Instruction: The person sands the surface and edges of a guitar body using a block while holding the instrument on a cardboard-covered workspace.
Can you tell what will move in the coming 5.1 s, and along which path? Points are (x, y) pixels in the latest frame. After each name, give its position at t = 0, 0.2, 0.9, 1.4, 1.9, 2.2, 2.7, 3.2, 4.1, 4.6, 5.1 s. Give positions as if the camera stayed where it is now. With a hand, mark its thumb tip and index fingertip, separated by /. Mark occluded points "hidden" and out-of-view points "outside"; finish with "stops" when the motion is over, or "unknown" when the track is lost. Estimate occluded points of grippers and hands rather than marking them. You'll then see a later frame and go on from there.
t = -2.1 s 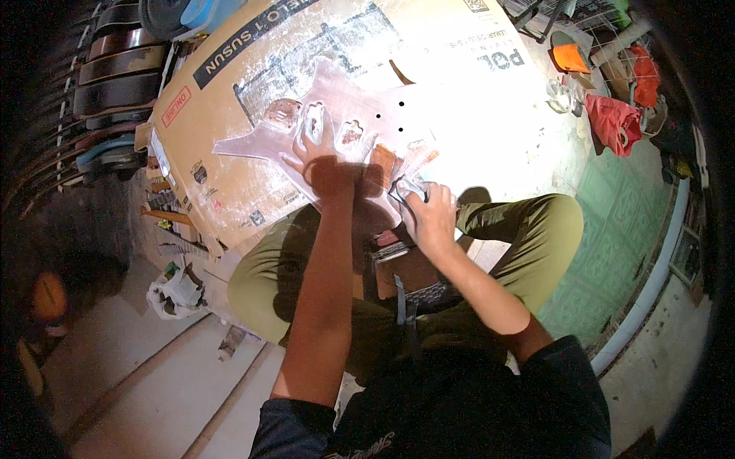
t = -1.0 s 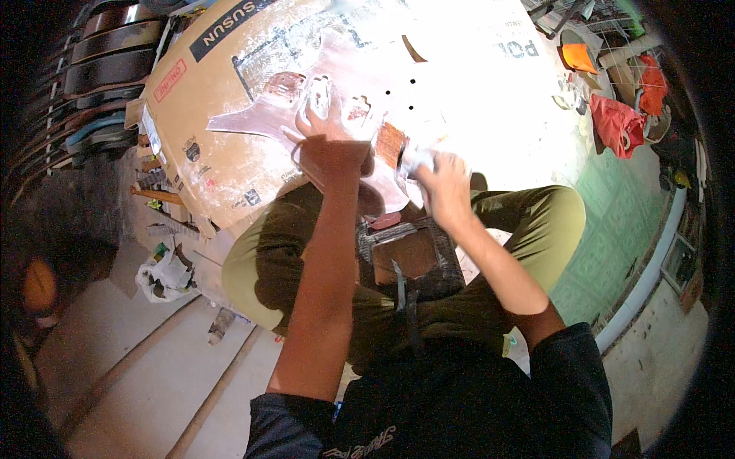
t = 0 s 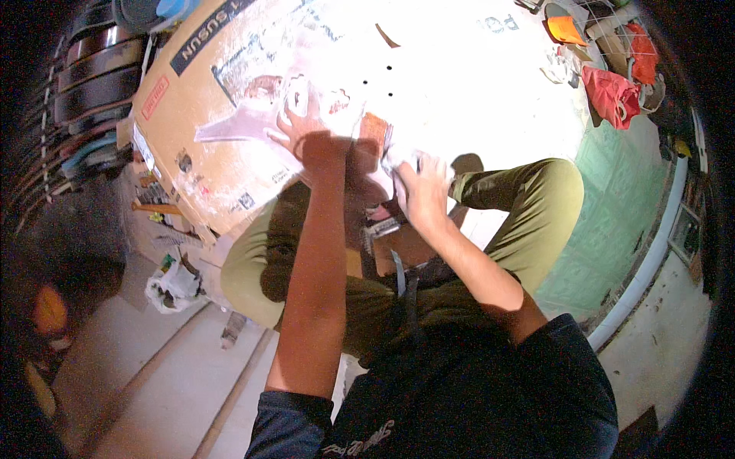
grey sanding block: (403, 160) (417, 139) (418, 139) (410, 148) (414, 162) (421, 132) (421, 121) (421, 128) (418, 150) (452, 88) (429, 97)
left hand: (338, 115)/(307, 88) (341, 113)/(304, 88) (335, 113)/(304, 89) (335, 116)/(302, 92) (311, 120)/(304, 88) (322, 115)/(304, 93) (319, 121)/(303, 89) (336, 117)/(309, 90) (308, 127)/(299, 90) (331, 115)/(296, 89) (354, 120)/(291, 101)
right hand: (404, 176)/(398, 166) (422, 149)/(422, 136) (419, 147)/(419, 137) (414, 163)/(413, 154) (417, 154)/(426, 147) (422, 147)/(424, 136) (420, 141)/(425, 134) (428, 142)/(431, 139) (404, 154)/(417, 139) (445, 102)/(451, 94) (425, 91)/(430, 88)

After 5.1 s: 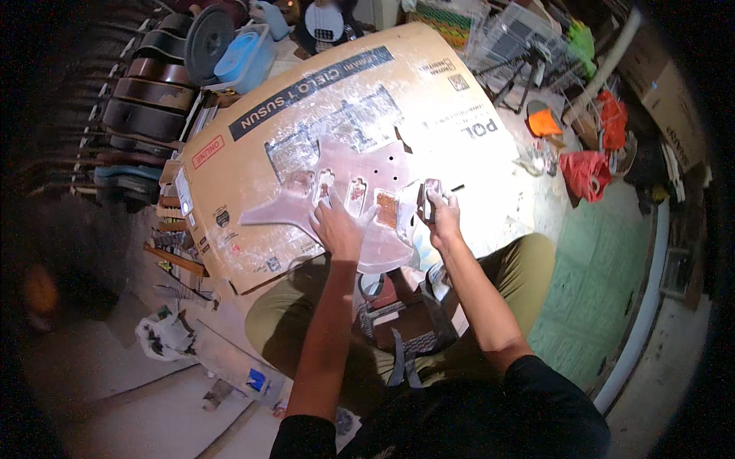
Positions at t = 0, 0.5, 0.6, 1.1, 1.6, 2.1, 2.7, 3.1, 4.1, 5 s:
pinkish wooden guitar body: (345, 195) (343, 212) (348, 210) (344, 214) (349, 213) (348, 210) (350, 214) (350, 216) (355, 206) (351, 203)
grey sanding block: (432, 195) (411, 195) (420, 174) (417, 198) (428, 189) (427, 167) (429, 164) (449, 154) (396, 243) (392, 183)
left hand: (374, 211)/(328, 187) (376, 188)/(343, 165) (386, 192)/(358, 165) (382, 189)/(352, 163) (384, 188)/(357, 161) (384, 189)/(359, 163) unknown
right hand: (429, 190)/(433, 188) (416, 206)/(410, 193) (431, 184)/(424, 169) (423, 200)/(422, 188) (427, 199)/(430, 188) (428, 174)/(429, 162) (426, 169)/(432, 164) (443, 154)/(451, 142) (414, 261)/(403, 265) (393, 260)/(407, 235)

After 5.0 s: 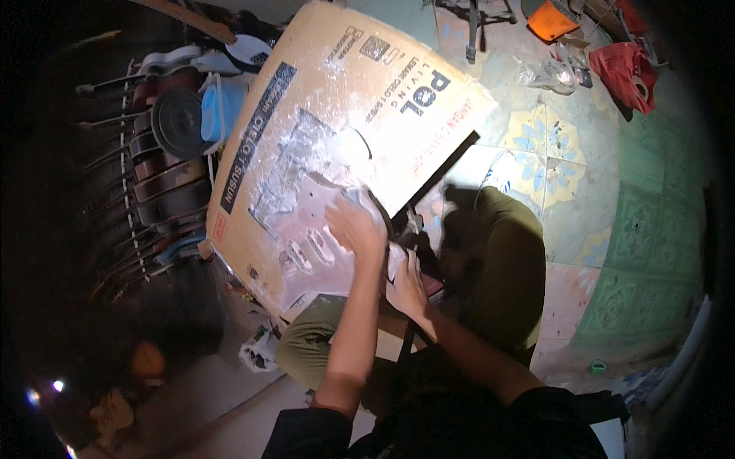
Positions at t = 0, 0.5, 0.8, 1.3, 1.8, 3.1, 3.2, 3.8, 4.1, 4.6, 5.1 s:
grey sanding block: (361, 202) (358, 206) (351, 204) (354, 205) (364, 215) (376, 204) (357, 189) (351, 175) (436, 195) (455, 284) (468, 248)
left hand: (364, 198)/(338, 200) (366, 213)/(345, 208) (357, 203)/(330, 197) (367, 216)/(340, 202) (375, 197)/(348, 190) (379, 206)/(351, 203) (373, 203)/(346, 194) (365, 194)/(347, 184) (435, 215)/(407, 196) (430, 302)/(427, 277) (424, 259)/(391, 236)
right hand: (390, 277)/(397, 248) (390, 275)/(396, 251) (387, 276)/(391, 248) (383, 271)/(392, 247) (384, 270)/(393, 246) (386, 264)/(391, 235) (387, 264)/(391, 237) (382, 256)/(387, 232) (399, 246)/(398, 234) (445, 278)/(426, 283) (464, 246)/(448, 244)

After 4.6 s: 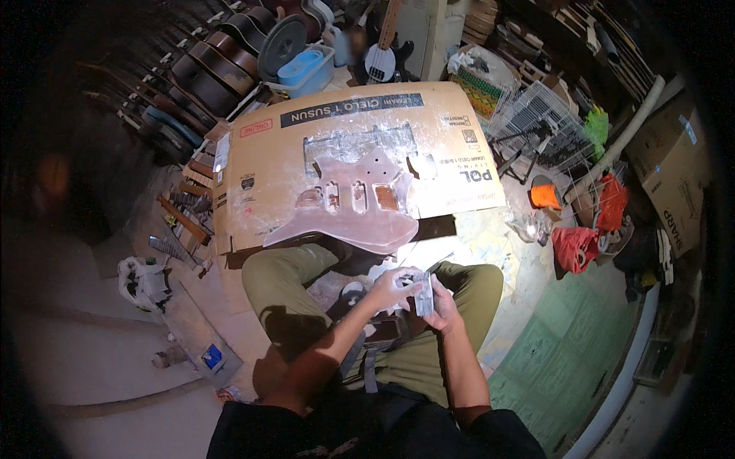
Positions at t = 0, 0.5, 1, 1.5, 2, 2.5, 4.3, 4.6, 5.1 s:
pinkish wooden guitar body: (354, 203) (353, 202) (352, 202) (353, 204) (342, 194) (347, 193) (345, 195) stops
grey sanding block: (423, 294) (436, 280) (429, 281) (431, 279) (434, 287) (442, 209) (423, 188) stops
small piece of sandpaper: hidden hidden hidden hidden hidden hidden (434, 263) (443, 227) (429, 228)
left hand: (419, 284)/(418, 270) (420, 258)/(408, 230) (433, 208)/(404, 177) (397, 238)/(405, 222) (362, 252)/(368, 231) (380, 242)/(356, 204) (409, 324)/(387, 333) (409, 288)/(389, 292) (350, 253)/(352, 262)
right hand: (433, 275)/(414, 275) (447, 266)/(433, 262) (440, 268)/(430, 266) (441, 267)/(430, 264) (443, 272)/(430, 275) (444, 199)/(450, 202) (427, 261)/(426, 265) (435, 225)/(440, 228) (431, 220)/(420, 229)

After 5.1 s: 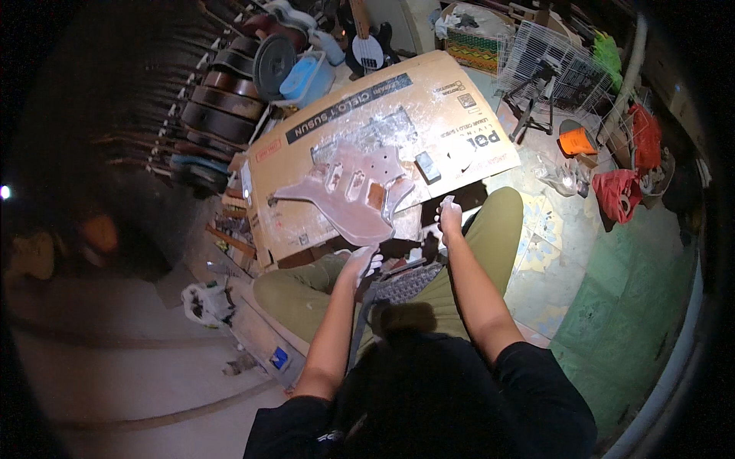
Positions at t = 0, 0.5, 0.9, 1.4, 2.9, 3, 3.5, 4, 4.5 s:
pinkish wooden guitar body: (351, 193) (350, 192) (355, 194) (355, 194) (324, 187) (324, 186) (321, 188) (327, 185) (326, 191)
small piece of sandpaper: (448, 203) (430, 197) (429, 211) (425, 211) (379, 211) (378, 212) (377, 212) (382, 211) (385, 207)
left hand: (375, 243)/(380, 251) (356, 227)/(359, 232) (351, 230)/(356, 233) (351, 234)/(352, 239) (302, 210)/(294, 217) (303, 210)/(296, 216) (297, 211)/(289, 218) (304, 209)/(292, 210) (305, 213)/(296, 222)
right hand: (448, 194)/(440, 206) (432, 196)/(427, 202) (433, 212)/(430, 212) (425, 216)/(420, 217) (382, 220)/(376, 213) (382, 221)/(375, 212) (380, 220)/(373, 211) (384, 219)/(377, 208) (385, 214)/(379, 208)

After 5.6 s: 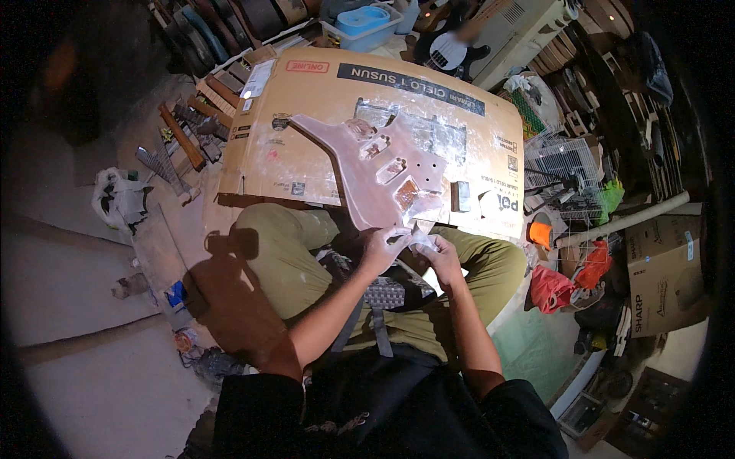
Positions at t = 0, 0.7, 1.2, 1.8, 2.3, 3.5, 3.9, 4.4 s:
pinkish wooden guitar body: (382, 172) (382, 172) (374, 177) (391, 158) (411, 154) (386, 156) (396, 159) (396, 158)
small piece of sandpaper: (419, 240) (411, 235) (438, 202) (426, 225) (423, 211) (418, 216) (422, 228) (421, 229)
left hand: (408, 236)/(407, 230) (409, 239)/(411, 244) (363, 221)/(344, 220) (372, 180)/(337, 174) (416, 132)/(400, 97) (390, 99)/(360, 61) (409, 99)/(376, 64) (408, 102)/(376, 65)
right hand: (418, 245)/(418, 243) (418, 238)/(411, 238) (437, 202)/(436, 203) (422, 221)/(421, 227) (419, 214)/(423, 212) (407, 214)/(412, 216) (413, 222)/(416, 226) (410, 224)/(415, 225)

